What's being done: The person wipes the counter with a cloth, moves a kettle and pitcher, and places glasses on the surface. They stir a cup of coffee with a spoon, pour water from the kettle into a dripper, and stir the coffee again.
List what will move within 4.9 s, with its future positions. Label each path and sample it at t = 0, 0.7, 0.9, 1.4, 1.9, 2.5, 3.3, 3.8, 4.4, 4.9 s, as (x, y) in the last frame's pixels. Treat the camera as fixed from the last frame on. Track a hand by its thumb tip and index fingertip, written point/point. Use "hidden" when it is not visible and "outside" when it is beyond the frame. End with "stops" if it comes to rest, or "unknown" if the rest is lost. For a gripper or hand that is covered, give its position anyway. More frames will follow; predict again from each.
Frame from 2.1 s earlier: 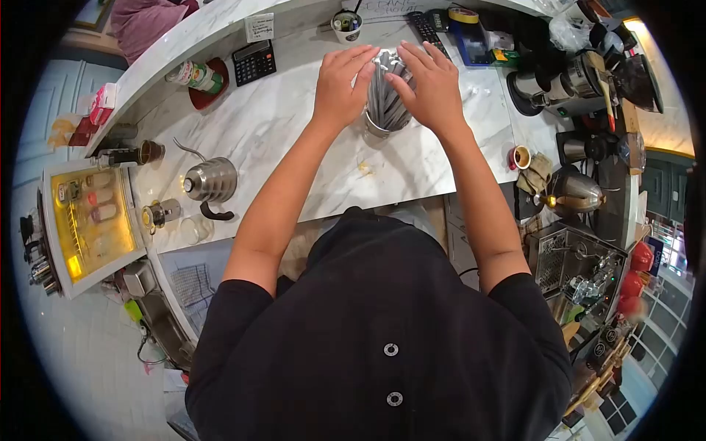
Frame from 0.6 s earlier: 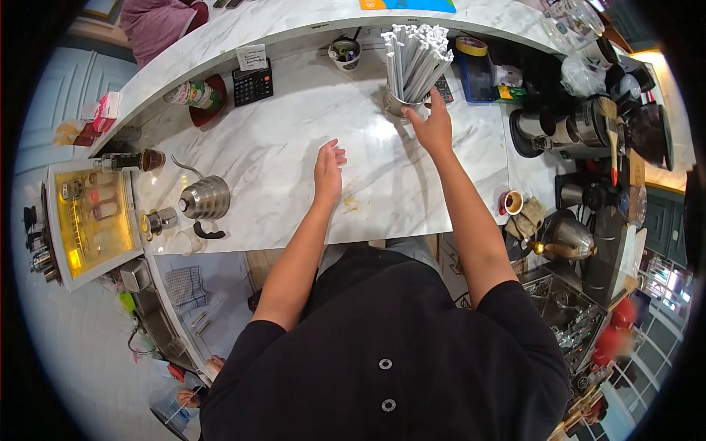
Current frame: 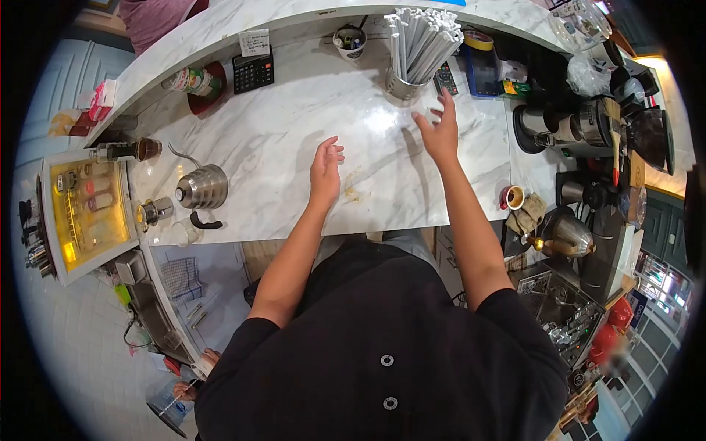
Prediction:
small red espresso cup: (513, 197) (513, 197) (513, 197) (513, 197) (513, 197) (513, 197) (514, 197) (515, 197) (506, 233) (490, 318)
left hand: (332, 147)/(337, 139) (319, 215)/(323, 203) (323, 227)/(329, 216) (317, 233)/(323, 222) (367, 235)/(373, 227) (439, 219)/(440, 212) (456, 206)/(458, 198) (453, 204)/(452, 195) (458, 213)/(460, 207) (478, 281)/(483, 277)
right hand: (412, 115)/(444, 90) (382, 222)/(389, 204) (380, 228)/(386, 211) (366, 241)/(371, 228) (416, 247)/(423, 239) (498, 213)/(497, 214) (503, 201)/(497, 203) (503, 204)/(501, 206) (492, 242)/(494, 245) (475, 322)/(477, 325)

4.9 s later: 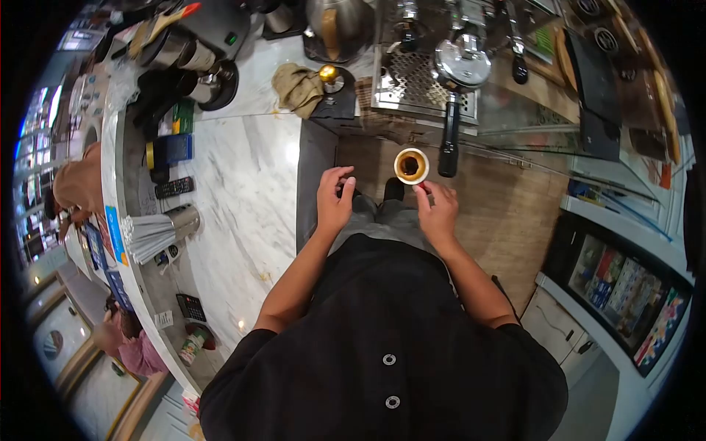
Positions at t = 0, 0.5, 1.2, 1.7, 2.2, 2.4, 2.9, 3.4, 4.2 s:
small red espresso cup: (411, 166) (479, 152) (479, 89) (479, 77) stops
left hand: (351, 179)/(351, 169) (394, 168)/(395, 158) (412, 155)/(412, 146) (406, 154)/(406, 145) (397, 158)/(396, 148) (395, 160)/(395, 151) (391, 165)/(391, 155) (387, 166)/(385, 157) unknown
right hand: (416, 188)/(422, 184) (475, 177)/(480, 174) (471, 108)/(473, 111) (469, 94)/(472, 98) (465, 91)/(467, 95) (464, 93)/(467, 97) (461, 93)/(466, 95) stops

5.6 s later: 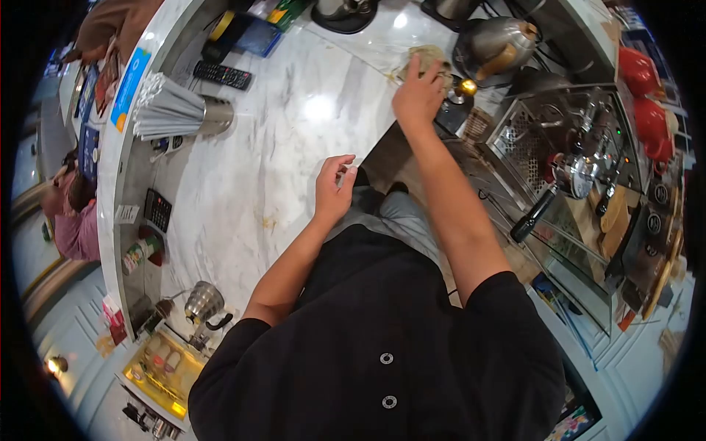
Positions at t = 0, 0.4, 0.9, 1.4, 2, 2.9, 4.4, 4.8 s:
khaki cleaning cloth: (425, 66) (415, 64) (369, 112) (393, 47) (333, 62) (351, 71) (273, 240) (236, 206)
left hand: (353, 170)/(352, 158) (333, 172)/(331, 162) (318, 162)/(316, 152) (305, 175)/(303, 167) (315, 180)/(306, 170) (317, 179)/(305, 168) (242, 270)/(229, 268) (244, 272)/(232, 270)
right hand: (408, 84)/(418, 56) (406, 66)/(406, 58) (350, 124)/(347, 114) (381, 56)/(381, 32) (334, 62)/(322, 47) (352, 65)/(339, 52) (284, 244)/(269, 248) (240, 204)/(225, 202)

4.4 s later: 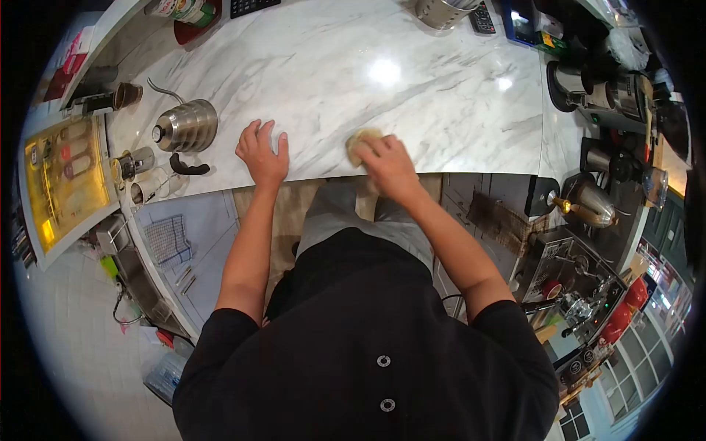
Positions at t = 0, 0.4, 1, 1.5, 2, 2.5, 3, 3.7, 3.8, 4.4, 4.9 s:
khaki cleaning cloth: (365, 147) (373, 83) (442, 80) (320, 137) (517, 125) (504, 75) (436, 68) (314, 4) (290, 27) (293, 31) (250, 157)
left hand: (282, 136)/(271, 121) (283, 140)/(272, 126) (259, 149)/(253, 136) (251, 149)/(248, 137) (337, 125)/(332, 103) (346, 118)/(338, 96) (334, 127)/(326, 109) (257, 159)/(250, 143) (255, 159)/(250, 143) (245, 168)/(242, 155) (234, 182)/(233, 173)
right hand: (370, 161)/(356, 150) (375, 85)/(367, 66) (453, 68)/(456, 55) (323, 149)/(310, 133) (527, 122)/(534, 111) (516, 70)/(518, 57) (445, 60)/(442, 42) (310, 4)/outside (290, 32)/(275, 30) (286, 33)/(276, 20) (263, 161)/(245, 155)

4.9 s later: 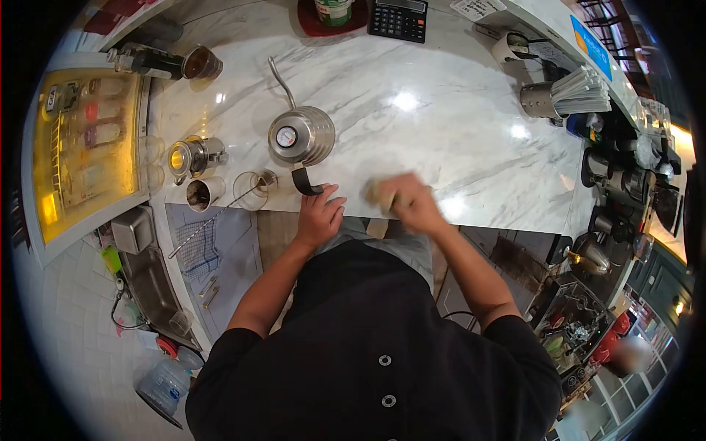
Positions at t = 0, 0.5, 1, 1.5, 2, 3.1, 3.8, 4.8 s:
khaki cleaning cloth: (386, 194) (383, 160) (498, 201) (385, 248) (374, 222) (352, 240) (365, 149) hidden
left hand: (341, 210)/(343, 200) (331, 218)/(331, 205) (334, 218)/(333, 204) (332, 223)/(330, 211) (266, 236)/(255, 225) (258, 232)/(255, 223) (269, 232)/(265, 225) (169, 218)/(167, 212)
right hand: (397, 202)/(384, 192) (375, 170)/(360, 161) (502, 189)/(505, 176) (389, 236)/(385, 220) (375, 207)/(367, 187) (380, 206)/(385, 187) (371, 133)/(369, 107) (177, 88)/(180, 58)

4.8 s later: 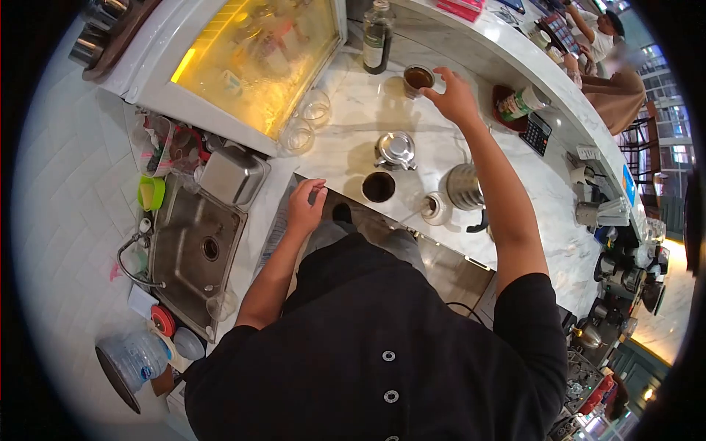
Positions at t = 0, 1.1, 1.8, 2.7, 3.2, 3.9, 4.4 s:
clear cup of brown coffee: (418, 80) (391, 89) (342, 81) (331, 81) stops
left hand: (324, 190)/(323, 183) (302, 199)/(300, 193) (294, 199)/(292, 193) (297, 196)/(295, 189) (351, 181)/(348, 168) (360, 184)/(356, 171) (359, 178)/(356, 163)
right hand: (423, 91)/(436, 71) (384, 99)/(382, 69) (338, 93)/(325, 64) (338, 93)/(324, 66) (407, 165)/(410, 128) (442, 206)/(453, 172) (426, 211)/(445, 180)

